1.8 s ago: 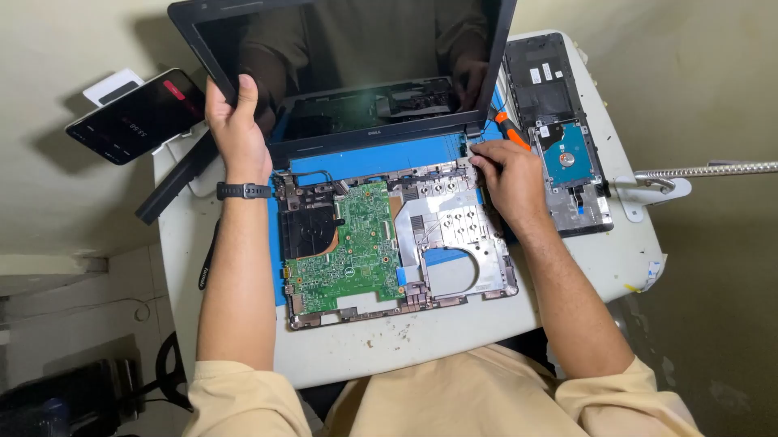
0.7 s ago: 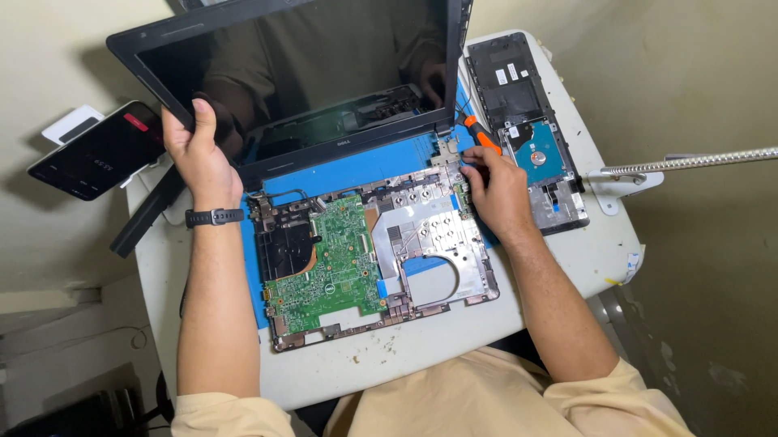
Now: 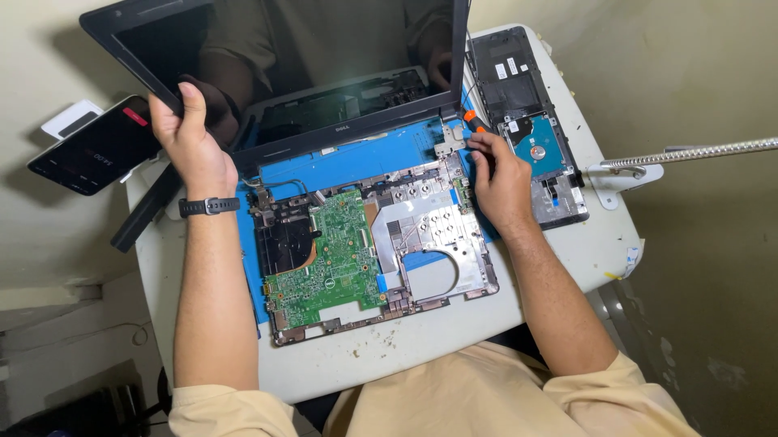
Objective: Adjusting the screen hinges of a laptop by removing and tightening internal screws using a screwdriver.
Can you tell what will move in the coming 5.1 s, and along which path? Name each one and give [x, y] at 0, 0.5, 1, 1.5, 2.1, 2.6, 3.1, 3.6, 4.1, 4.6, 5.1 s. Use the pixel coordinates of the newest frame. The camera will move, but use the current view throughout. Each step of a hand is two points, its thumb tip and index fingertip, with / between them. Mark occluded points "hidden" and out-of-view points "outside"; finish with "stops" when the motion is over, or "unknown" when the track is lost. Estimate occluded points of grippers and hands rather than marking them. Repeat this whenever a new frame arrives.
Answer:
black Dell laptop screen: [298, 70] [309, 79] [308, 82] [306, 82] [334, 82] stops
open laptop base with green motherboard: [371, 252] [371, 253] [372, 254] [370, 255] [385, 248] stops
left hand: [185, 83]/[176, 65] [200, 88]/[190, 71] [199, 92]/[174, 70] [194, 94]/[171, 76] [212, 104]/[204, 83] [205, 101]/[205, 82] [213, 88]/[212, 83] [211, 105]/[207, 95] [209, 103]/[211, 98] [211, 99]/[209, 89] [205, 92]/[209, 97]
right hand: [477, 152]/[473, 136] [457, 164]/[456, 152] [457, 163]/[461, 153] [455, 162]/[470, 151] [462, 161]/[464, 155] [459, 163]/[460, 160] [459, 165]/[457, 161] [460, 166]/[456, 161] [462, 163]/[460, 160] stops

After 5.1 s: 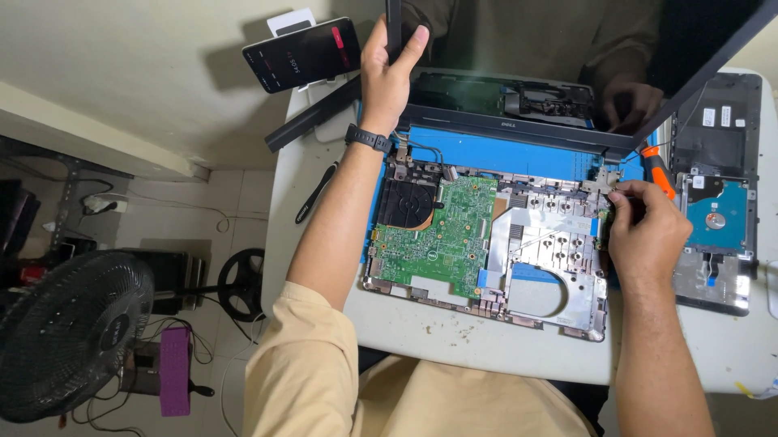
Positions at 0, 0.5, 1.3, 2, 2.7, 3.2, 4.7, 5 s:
left hand: [421, 31]/[418, 37] [415, 44]/[415, 34] [413, 48]/[414, 37] [415, 46]/[416, 34] [422, 40]/[418, 36] [418, 39]/[417, 29] [411, 53]/[409, 39] [408, 55]/[403, 40]
right hand: [618, 193]/[620, 188] [618, 193]/[620, 190] [619, 193]/[616, 189] [625, 196]/[613, 190] [620, 193]/[618, 187] [619, 194]/[652, 198] [617, 195]/[650, 200] [610, 193]/[643, 203]

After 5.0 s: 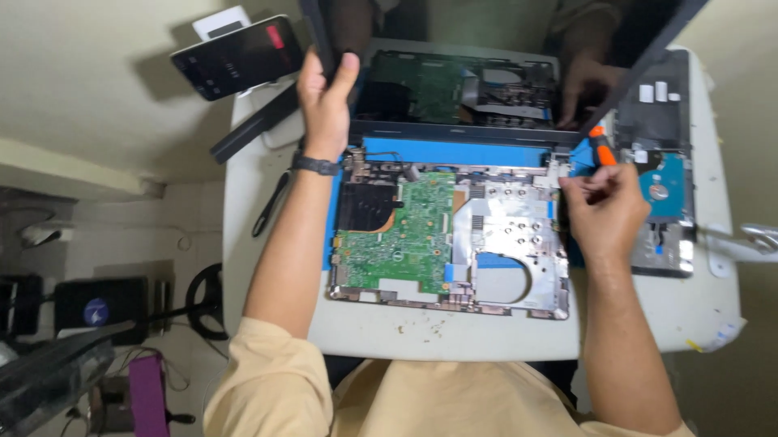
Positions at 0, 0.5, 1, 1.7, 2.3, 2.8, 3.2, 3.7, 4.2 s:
left hand: [351, 54]/[344, 38] [355, 45]/[349, 28] [352, 54]/[348, 39] [354, 53]/[355, 39] [349, 60]/[353, 44] [355, 62]/[356, 57] [356, 61]/[357, 54] [354, 54]/[359, 55] [342, 58]/[351, 39]
right hand: [565, 177]/[595, 185] [563, 181]/[580, 184] [551, 194]/[543, 182] [532, 196]/[544, 188] [527, 203]/[542, 183] [522, 205]/[543, 183] [521, 205]/[543, 183] [522, 205]/[544, 184] [520, 212]/[543, 184]

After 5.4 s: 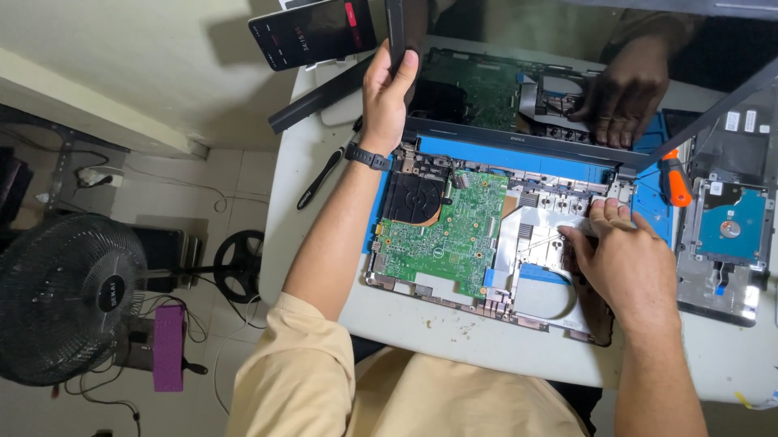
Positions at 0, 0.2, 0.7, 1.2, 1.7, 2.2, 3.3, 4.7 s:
left hand: [411, 53]/[421, 40] [417, 58]/[423, 47] [427, 62]/[421, 55] [427, 61]/[421, 45] [429, 54]/[424, 40] [428, 58]/[424, 53] [425, 57]/[424, 52] [430, 32]/[431, 34]
right hand: [566, 230]/[597, 202] [565, 230]/[600, 202] [567, 231]/[599, 208] [566, 230]/[597, 205] [567, 228]/[597, 203] [567, 227]/[597, 205] [477, 333]/[499, 299] [506, 320]/[512, 297]

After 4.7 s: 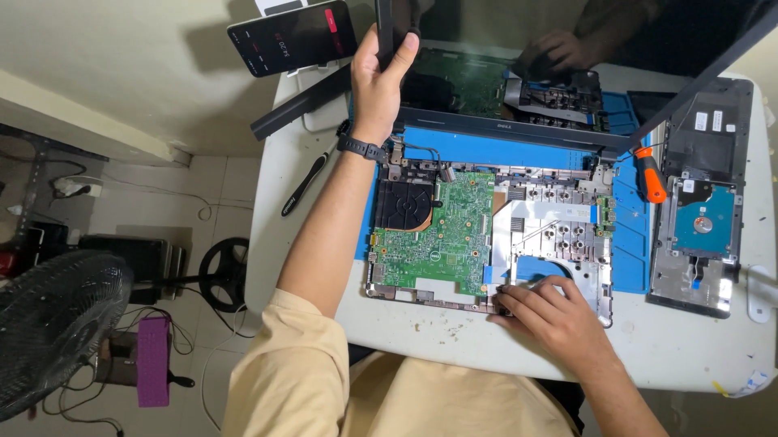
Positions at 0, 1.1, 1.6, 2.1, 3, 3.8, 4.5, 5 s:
slim precision screwdriver with blue cap: hidden hidden hidden [346, 218] [317, 210] [364, 149] [374, 149] [374, 149]
left hand: [412, 38]/[412, 39] [394, 46]/[393, 28] [380, 66]/[358, 38] [312, 191]/[305, 187] [317, 214]/[317, 207] [371, 154]/[330, 107] [377, 151]/[354, 114] [377, 153]/[357, 116]
right hand: [494, 320]/[499, 296] [490, 322]/[501, 296] [491, 326]/[498, 295] [467, 304]/[478, 268] [481, 243]/[486, 228] [484, 238]/[489, 230] stops

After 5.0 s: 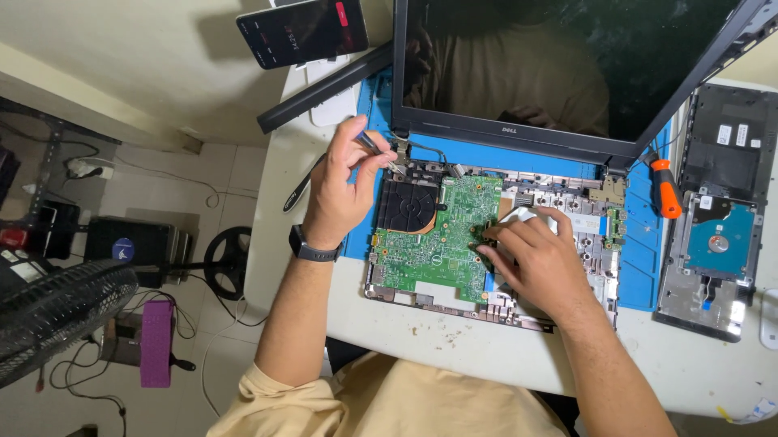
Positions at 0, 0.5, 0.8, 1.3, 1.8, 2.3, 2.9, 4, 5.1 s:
slim precision screwdriver with blue cap: [376, 149] [378, 150] [385, 151] [391, 146] [393, 148] [395, 146] [395, 146] [392, 149] [391, 155]
left hand: [377, 154]/[358, 116] [380, 155]/[361, 116] [387, 158]/[375, 121] [407, 151]/[381, 108] [408, 154]/[390, 114] [412, 154]/[393, 111] [393, 151]/[395, 108] [406, 158]/[388, 117] [398, 164]/[382, 124]

